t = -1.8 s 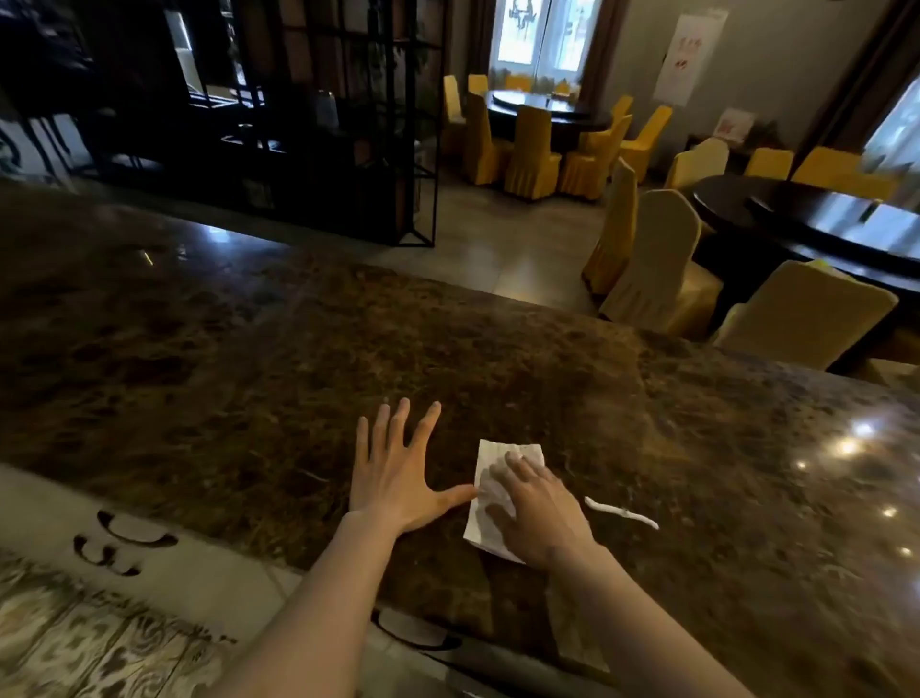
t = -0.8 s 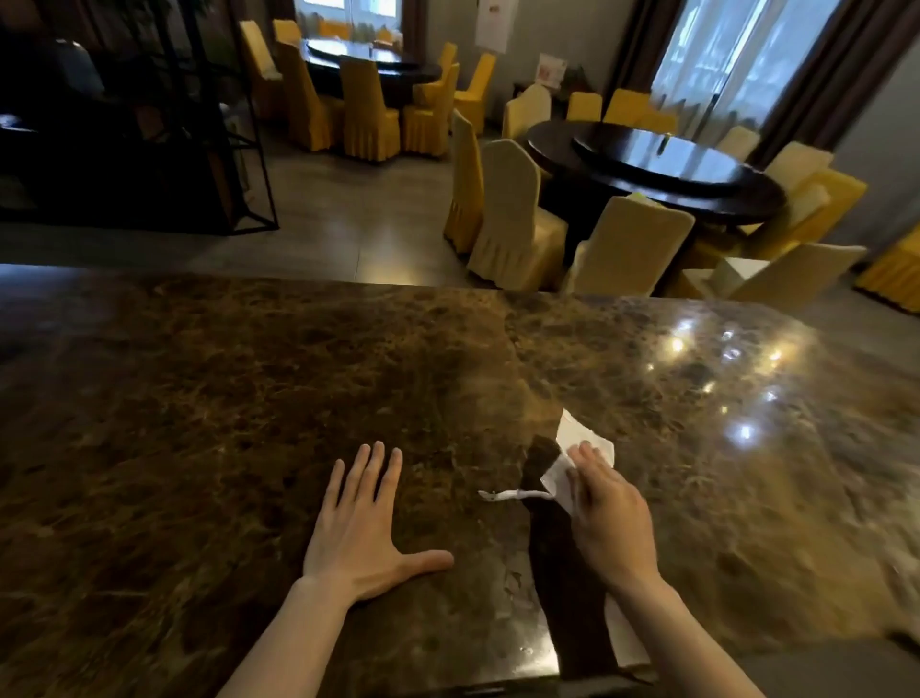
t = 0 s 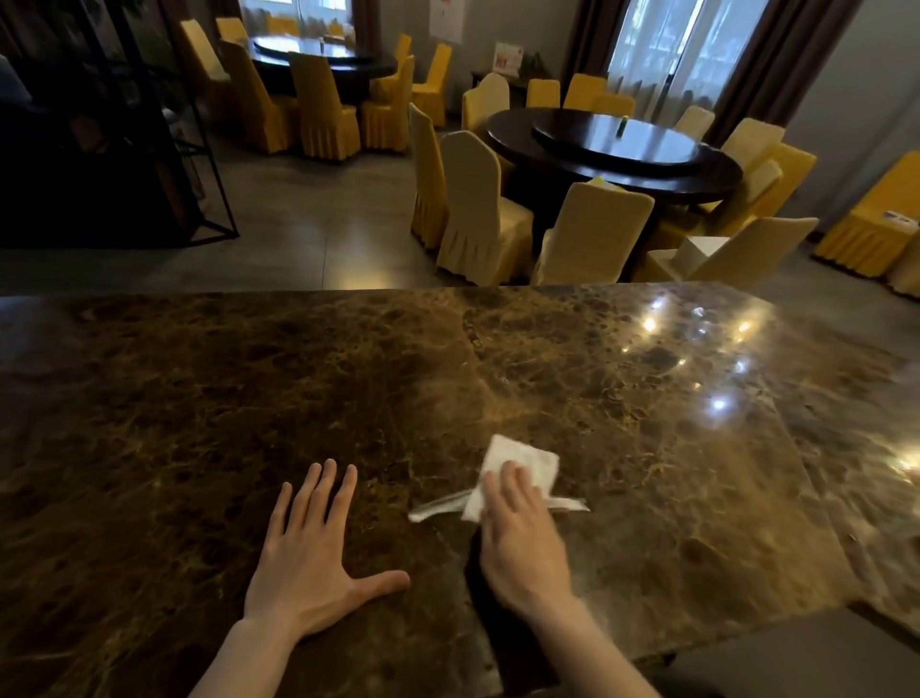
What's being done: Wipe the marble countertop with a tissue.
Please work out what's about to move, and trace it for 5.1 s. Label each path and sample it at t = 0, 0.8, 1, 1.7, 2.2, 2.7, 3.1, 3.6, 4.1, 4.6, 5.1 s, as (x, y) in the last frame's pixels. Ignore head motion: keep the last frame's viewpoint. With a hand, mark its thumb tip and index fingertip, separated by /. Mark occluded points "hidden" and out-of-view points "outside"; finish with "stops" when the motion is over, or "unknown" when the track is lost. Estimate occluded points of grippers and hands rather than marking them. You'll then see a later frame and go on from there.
white paper tissue: (513, 472) (465, 501) (452, 496) (464, 511) (540, 473) (499, 498) (590, 478) (515, 502) (528, 497) (651, 499) (610, 490)
left hand: (407, 570)/(344, 459) (408, 572)/(337, 471) stops
right hand: (489, 504)/(492, 461) (470, 550)/(442, 515) (443, 539)/(420, 488) (470, 534)/(452, 528) (544, 481)/(542, 474) (491, 504)/(488, 504) (607, 475)/(589, 483) (504, 517)/(507, 531) (526, 524)/(511, 514) (638, 537)/(634, 508) (604, 527)/(599, 516)

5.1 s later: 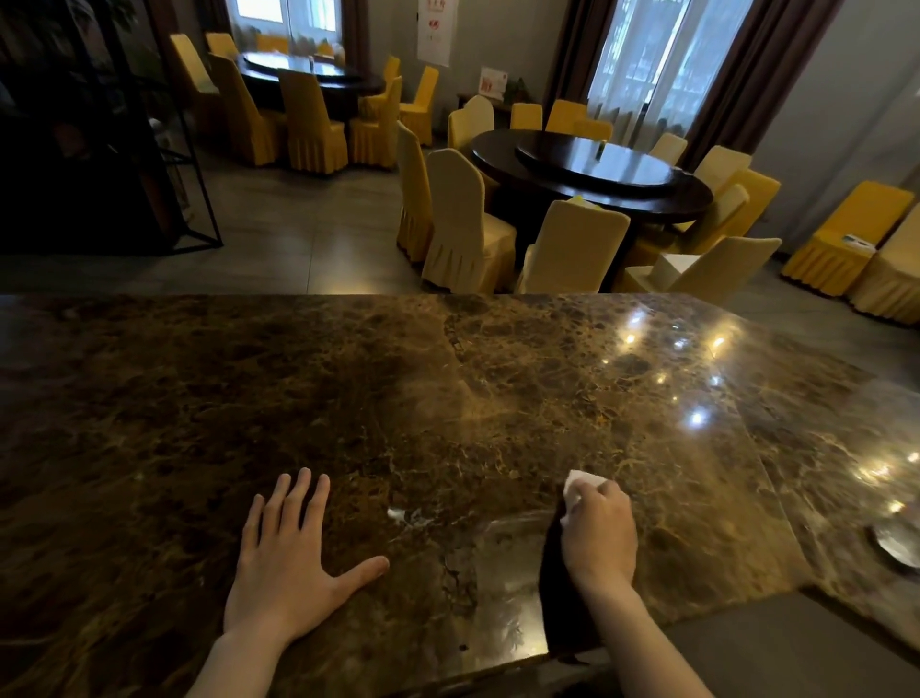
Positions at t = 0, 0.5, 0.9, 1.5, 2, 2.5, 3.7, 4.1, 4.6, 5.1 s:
white paper tissue: (581, 482) (535, 476) (499, 488) (420, 495) (468, 476) (465, 476) (432, 515) (509, 473) (520, 459) (483, 464)
right hand: (574, 518)/(570, 507) (535, 511)/(530, 503) (505, 507)/(489, 496) (433, 505)/(419, 504) (471, 491)/(465, 491) (462, 493)/(460, 485) (450, 536)/(434, 525) (513, 489)/(494, 482) (525, 461)/(517, 457) (479, 470)/(472, 473)

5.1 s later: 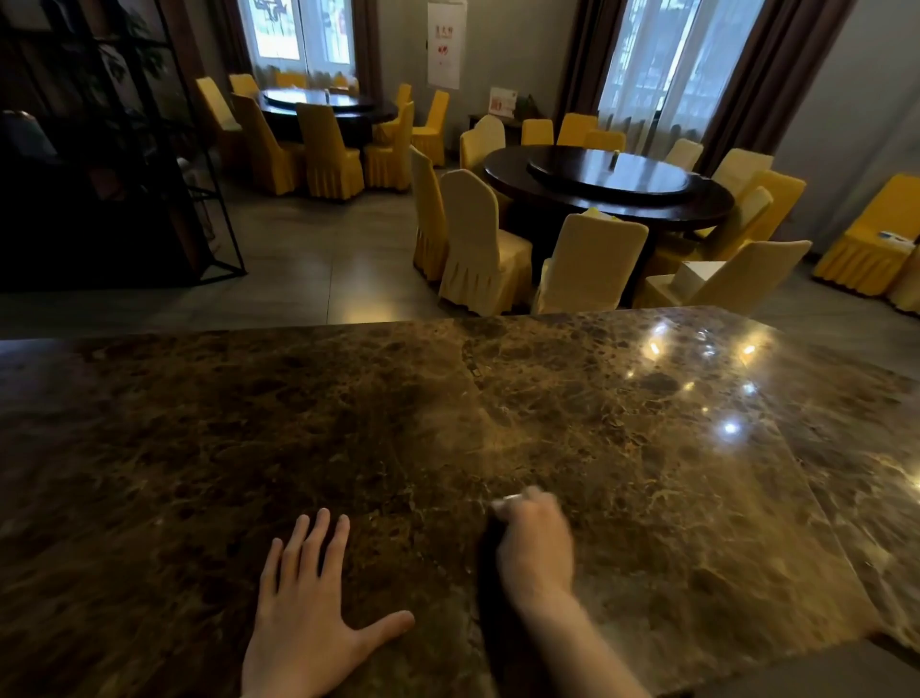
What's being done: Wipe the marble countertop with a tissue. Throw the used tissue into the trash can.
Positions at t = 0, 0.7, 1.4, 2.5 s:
white paper tissue: (507, 501) (439, 553) (597, 504) (499, 575)
right hand: (504, 508)/(496, 510) (430, 572)/(424, 567) (610, 513)/(600, 507) (501, 576)/(498, 566)

